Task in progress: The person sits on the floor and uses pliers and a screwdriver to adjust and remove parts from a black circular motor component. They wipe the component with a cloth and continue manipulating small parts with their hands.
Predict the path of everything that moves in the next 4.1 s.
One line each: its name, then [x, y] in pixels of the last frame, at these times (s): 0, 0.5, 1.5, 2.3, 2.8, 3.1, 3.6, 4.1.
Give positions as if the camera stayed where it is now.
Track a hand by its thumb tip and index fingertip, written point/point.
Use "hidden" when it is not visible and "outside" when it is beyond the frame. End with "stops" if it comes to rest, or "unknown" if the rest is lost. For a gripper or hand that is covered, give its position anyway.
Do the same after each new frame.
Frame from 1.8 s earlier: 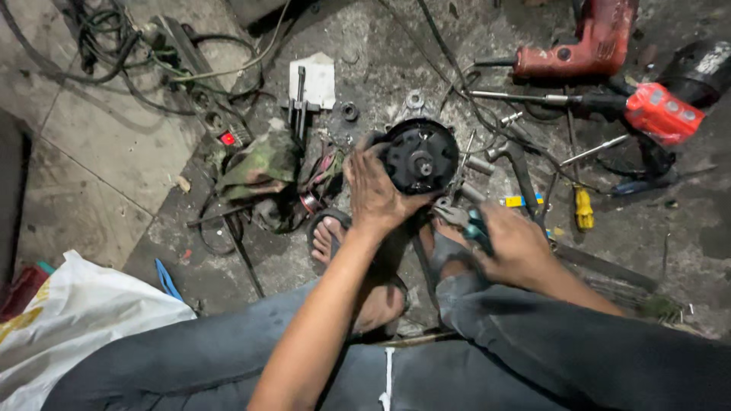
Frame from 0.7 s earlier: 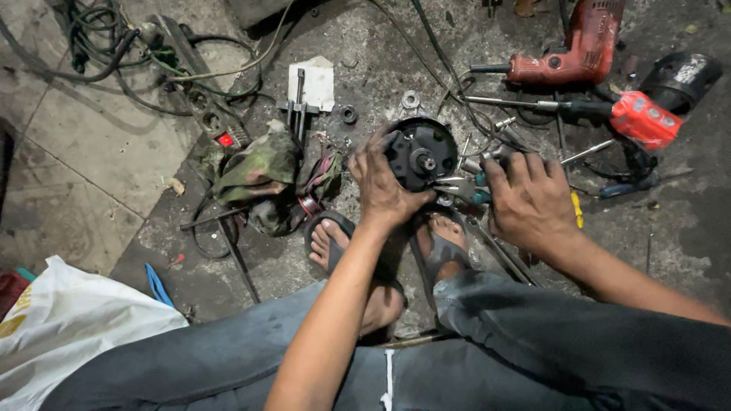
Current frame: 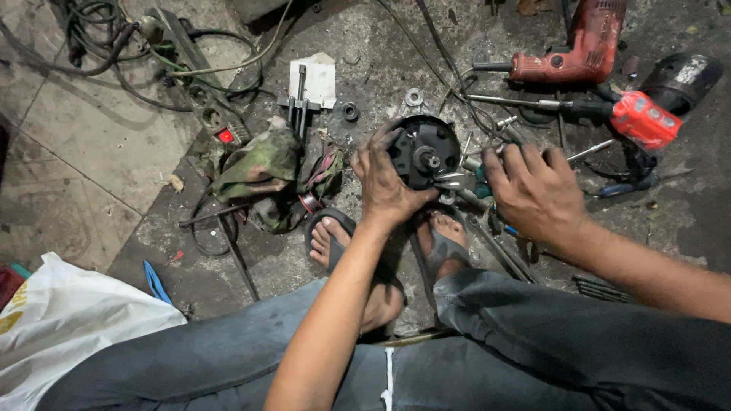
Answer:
black circular motor component: [424, 152] [424, 155] [431, 140] [448, 136] [450, 136] [448, 135] [438, 135] [445, 135]
teal-handled pliers: [477, 183] [481, 198] [517, 180] [512, 154] [505, 160] [501, 158] [502, 143] [512, 143]
left hand: [435, 192]/[394, 130] [438, 197]/[393, 135] [417, 186]/[427, 102] [438, 180]/[439, 98] [446, 182]/[441, 99] [443, 181]/[441, 96] [436, 181]/[432, 97] [438, 177]/[435, 96]
right hand: [499, 182]/[490, 151] [508, 205]/[509, 187] [524, 210]/[519, 162] [532, 185]/[514, 143] [525, 193]/[514, 155] [521, 195]/[512, 167] [536, 192]/[525, 116] [535, 175]/[536, 139]

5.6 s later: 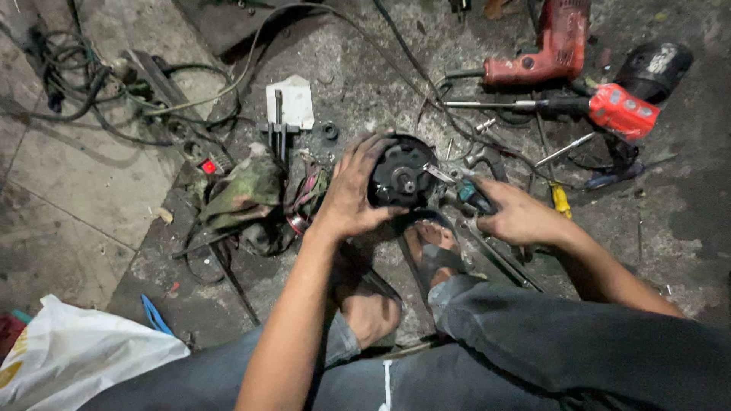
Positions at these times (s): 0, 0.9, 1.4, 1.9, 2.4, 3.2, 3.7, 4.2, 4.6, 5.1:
black circular motor component: [403, 174] [402, 175] [404, 173] [402, 175] [403, 175] [405, 174] [401, 176] [394, 189] stops
teal-handled pliers: [467, 191] [460, 188] [466, 183] [465, 174] [466, 175] [475, 180] [502, 199] [473, 236] [472, 238] [486, 219]
left hand: [403, 214]/[389, 140] [401, 216]/[389, 142] [403, 213]/[391, 139] [402, 215]/[390, 143] [400, 219]/[388, 145] [405, 216]/[392, 141] [402, 226]/[372, 148] [384, 214]/[369, 212] [359, 213]/[347, 210] [340, 196]/[333, 192]
right hand: [475, 224]/[473, 182] [465, 215]/[469, 165] [485, 209]/[478, 179] [477, 195]/[485, 169] [482, 200]/[475, 165] [482, 204]/[482, 163] [502, 224]/[509, 180] [470, 261]/[474, 233] [468, 265]/[471, 232] [485, 242]/[494, 216]

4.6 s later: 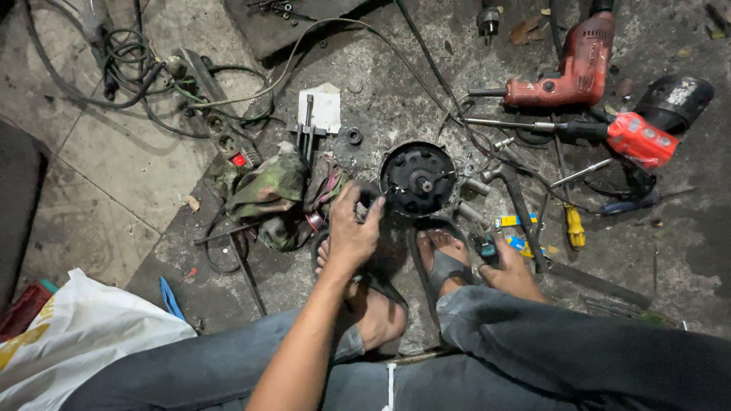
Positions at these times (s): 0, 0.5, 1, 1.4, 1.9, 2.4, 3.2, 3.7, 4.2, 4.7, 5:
teal-handled pliers: [487, 248] [501, 230] [544, 230] [540, 246] [529, 272] [526, 280] [526, 280] [526, 280] hidden hidden hidden
black and yellow screwdriver: hidden hidden hidden hidden hidden hidden outside outside [545, 347] [509, 238] [462, 206]
left hand: [383, 199]/[372, 195] [367, 180]/[360, 177] [344, 204]/[339, 176] [239, 248]/[230, 213] [206, 312]/[191, 286] [160, 346]/[147, 317] [290, 269]/[303, 220] [248, 276]/[240, 237] [237, 291]/[226, 258] [354, 241]/[359, 161] [402, 216]/[397, 143]
right hand: [482, 269]/[487, 237] [500, 247]/[511, 223] [544, 251]/[573, 225] [543, 274]/[570, 248] [554, 289]/[569, 256] [554, 303]/[562, 274] [597, 403]/[609, 396] outside outside [507, 252]/[506, 242] [464, 217]/[464, 199]

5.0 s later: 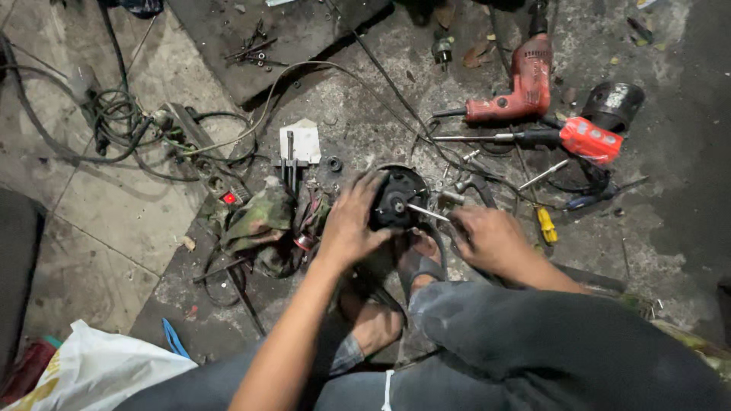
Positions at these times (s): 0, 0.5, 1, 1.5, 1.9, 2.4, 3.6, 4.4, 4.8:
black and yellow screwdriver: [450, 220] [441, 219] [438, 218] [449, 219] [457, 228] [455, 206] [499, 178] [497, 183] [471, 188]
left hand: [395, 237]/[382, 171] [386, 231]/[375, 171] [389, 229]/[373, 171] [395, 232]/[382, 172] [397, 237]/[381, 175] [399, 234]/[385, 174] [279, 230]/[263, 207] [198, 172]/[178, 159] [333, 160]/[334, 152]
right hand: [453, 232]/[451, 214] [441, 230]/[439, 213] [445, 233]/[440, 214] [457, 239]/[451, 214] [459, 238]/[459, 220] [461, 224]/[453, 201] [502, 194]/[497, 177] [495, 198]/[490, 177] [465, 197]/[463, 182]

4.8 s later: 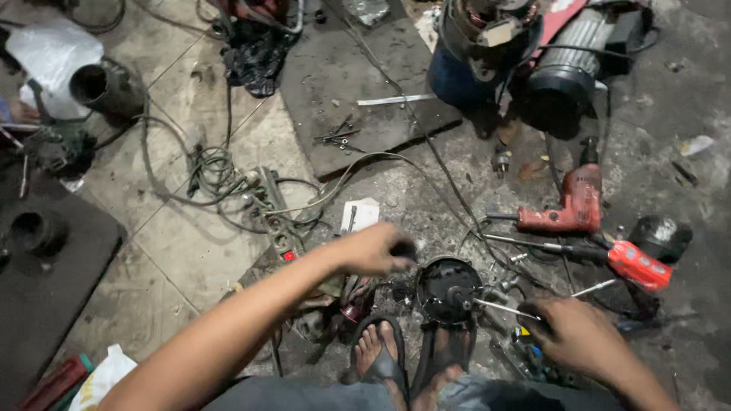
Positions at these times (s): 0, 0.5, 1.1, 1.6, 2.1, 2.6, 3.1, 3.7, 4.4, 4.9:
black and yellow screwdriver: [530, 316] [525, 356] [516, 368] [511, 359] [501, 361] [504, 354] [504, 355] [512, 360] [532, 358] [508, 353]
left hand: [408, 268]/[406, 259] [448, 284]/[452, 275] [426, 325]/[442, 296] [403, 307]/[416, 290] [417, 318]/[427, 304] [438, 315]/[447, 294] [430, 295]/[432, 286] [437, 314]/[443, 297] [417, 297]/[422, 283] [406, 283]/[411, 273]
right hand: [525, 326]/[522, 309] [524, 366]/[522, 345] [519, 380]/[515, 356] [513, 369]/[512, 348] [499, 369]/[499, 348] [507, 369]/[506, 348] [504, 367]/[505, 347] [512, 370]/[513, 353] [533, 367]/[540, 343] [510, 365]/[508, 342]

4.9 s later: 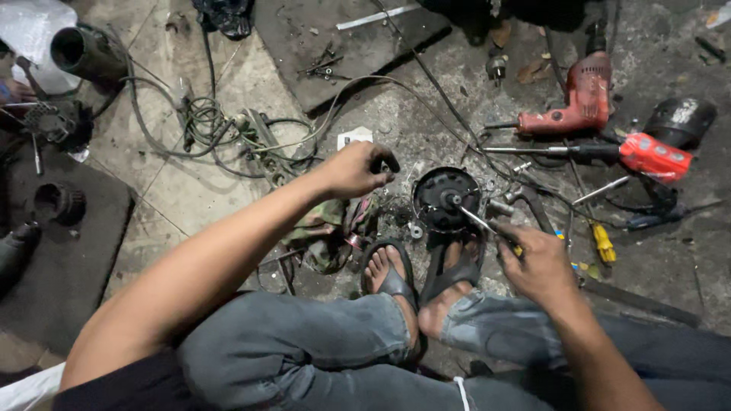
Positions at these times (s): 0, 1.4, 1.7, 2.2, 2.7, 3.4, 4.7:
black and yellow screwdriver: [499, 235] [504, 232] [504, 229] [502, 227] [498, 220] stops
claw hammer: [540, 216] [540, 216] [540, 216] [540, 216] [549, 228] hidden [700, 367]
left hand: [389, 178]/[395, 169] [544, 264]/[548, 236] [554, 256]/[555, 229] [556, 252]/[543, 232] [551, 249]/[540, 233] [533, 243]/[529, 237] [534, 236]/[529, 233]
right hand: [501, 245]/[498, 224] [600, 208]/[592, 185] outside [632, 322]/[649, 297] [557, 251]/[569, 238] unknown

